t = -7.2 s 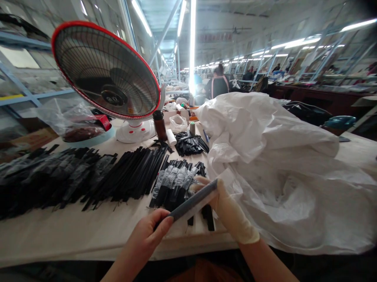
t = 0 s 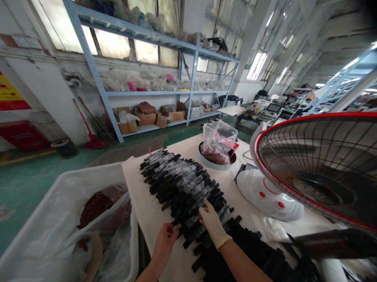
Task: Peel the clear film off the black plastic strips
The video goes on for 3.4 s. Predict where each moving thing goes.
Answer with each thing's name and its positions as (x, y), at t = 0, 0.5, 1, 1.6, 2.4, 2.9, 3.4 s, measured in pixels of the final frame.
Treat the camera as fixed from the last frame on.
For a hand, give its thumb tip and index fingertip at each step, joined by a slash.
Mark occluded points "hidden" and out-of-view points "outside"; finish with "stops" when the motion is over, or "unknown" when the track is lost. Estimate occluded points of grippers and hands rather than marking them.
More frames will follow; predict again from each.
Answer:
batch of film-covered black strips: (193, 204) (196, 207) (196, 207) (200, 208) (205, 209) stops
left hand: (178, 229)/(174, 230) (176, 241)/(172, 234) (179, 228)/(176, 229) (192, 239)/(188, 231) (190, 231)/(185, 227) (205, 258)/(204, 255) unknown
right hand: (200, 208)/(204, 199) (206, 210)/(207, 200) (200, 211)/(198, 203) (202, 216)/(199, 207) (213, 227)/(208, 222) (232, 254)/(226, 239) outside

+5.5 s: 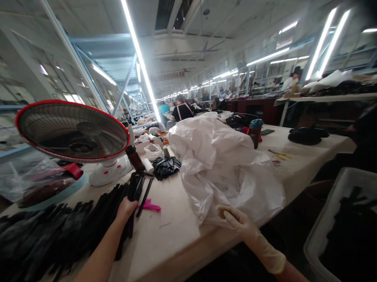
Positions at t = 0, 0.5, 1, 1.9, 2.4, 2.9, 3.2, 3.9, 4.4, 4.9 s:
bundle of black plastic strips: hidden (146, 197) (162, 191) (185, 200) (183, 203) (181, 207) (175, 203) (141, 219) (141, 235) (140, 240)
bunch of clear film sleeves: hidden hidden hidden (205, 188) (200, 198) (196, 210) (194, 212) (180, 197) (179, 188) (176, 189)
right hand: (225, 211)/(219, 207) (228, 179)/(227, 177) (232, 171)/(236, 173) (207, 179)/(211, 183) unknown

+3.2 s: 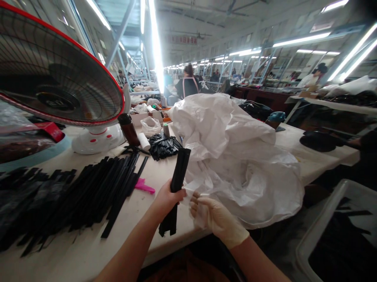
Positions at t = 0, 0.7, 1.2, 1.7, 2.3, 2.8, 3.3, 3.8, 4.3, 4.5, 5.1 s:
bundle of black plastic strips: (176, 192) (131, 202) (129, 224) (129, 229) (130, 231) (128, 232) (138, 221) (136, 226) (146, 220) (149, 215) (135, 227)
black strip with clear sleeve: hidden hidden (153, 202) (154, 207) (155, 209) (156, 208) (166, 187) (161, 194) (163, 189) stops
bunch of clear film sleeves: (198, 207) (186, 189) (181, 174) (178, 176) (182, 177) (182, 178) (176, 193) (178, 184) (171, 194) (167, 198) (183, 185)
left hand: (186, 192)/(183, 187) (142, 193)/(138, 193) (144, 214)/(140, 223) (142, 222)/(138, 226) (144, 222)/(139, 230) (145, 222)/(141, 230) (147, 209)/(146, 217) (151, 210)/(148, 220) (156, 209)/(158, 210) (162, 204)/(159, 209) (148, 215)/(145, 220)
right hand: (197, 197)/(195, 193) (185, 173)/(188, 188) (174, 174)/(178, 181) (173, 178)/(175, 188) (176, 178)/(179, 191) (170, 182)/(176, 195) (156, 200)/(157, 208) (166, 190)/(169, 200) (176, 183)/(165, 187) (161, 196)/(158, 198) (177, 181)/(179, 189)

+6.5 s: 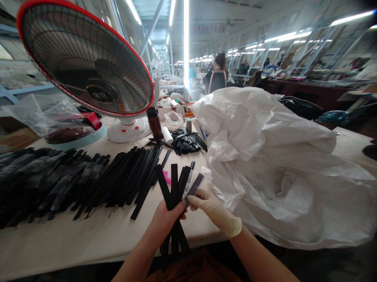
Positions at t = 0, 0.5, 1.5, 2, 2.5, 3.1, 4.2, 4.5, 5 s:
bundle of black plastic strips: (174, 209) (161, 216) (160, 185) (203, 199) (199, 194) (186, 182) (168, 211) (173, 206) (181, 203)
black strip with clear sleeve: (191, 193) (191, 194) (198, 181) stops
black strip with clear sleeve: hidden hidden hidden hidden hidden hidden (198, 200) (198, 195) (204, 190)
bunch of clear film sleeves: hidden hidden (287, 175) (234, 184) (221, 191) (219, 189) (225, 178) (231, 180) (226, 185)
left hand: (185, 203)/(183, 208) (180, 210)/(174, 217) (171, 187)/(166, 185) (218, 194)/(212, 196) (214, 194)/(208, 196) (201, 181)/(194, 185) (185, 210)/(181, 210) (185, 206)/(181, 205) (190, 201)/(188, 203)
right hand: (191, 193)/(190, 195) (204, 176)/(192, 180) (267, 185)/(269, 185) (243, 182)/(241, 183) unknown

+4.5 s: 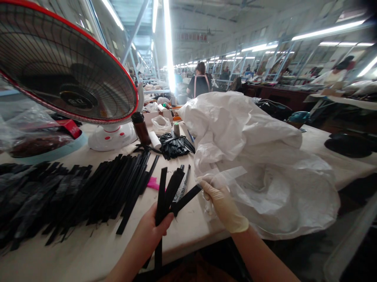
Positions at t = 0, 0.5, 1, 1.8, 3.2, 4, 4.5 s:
bundle of black plastic strips: (161, 215) (169, 211) (163, 217) (161, 199) (152, 228) (166, 221) (157, 220)
black strip with clear sleeve: (184, 201) (190, 196) (188, 196) (181, 188) stops
black strip with clear sleeve: hidden hidden hidden hidden (179, 212) (184, 205) (183, 192)
bunch of clear film sleeves: (217, 182) (213, 188) (215, 186) (201, 190) (210, 183) (206, 187) (204, 190)
left hand: (173, 214)/(169, 213) (179, 208)/(177, 210) (175, 209)/(171, 211) (172, 190)/(171, 191) (170, 218)/(169, 217) (178, 211)/(176, 210) (171, 212)/(167, 215)
right hand: (203, 179)/(201, 183) (186, 196)/(188, 207) (200, 182)/(201, 197) (201, 178)/(192, 184) (202, 188)/(202, 197) unknown

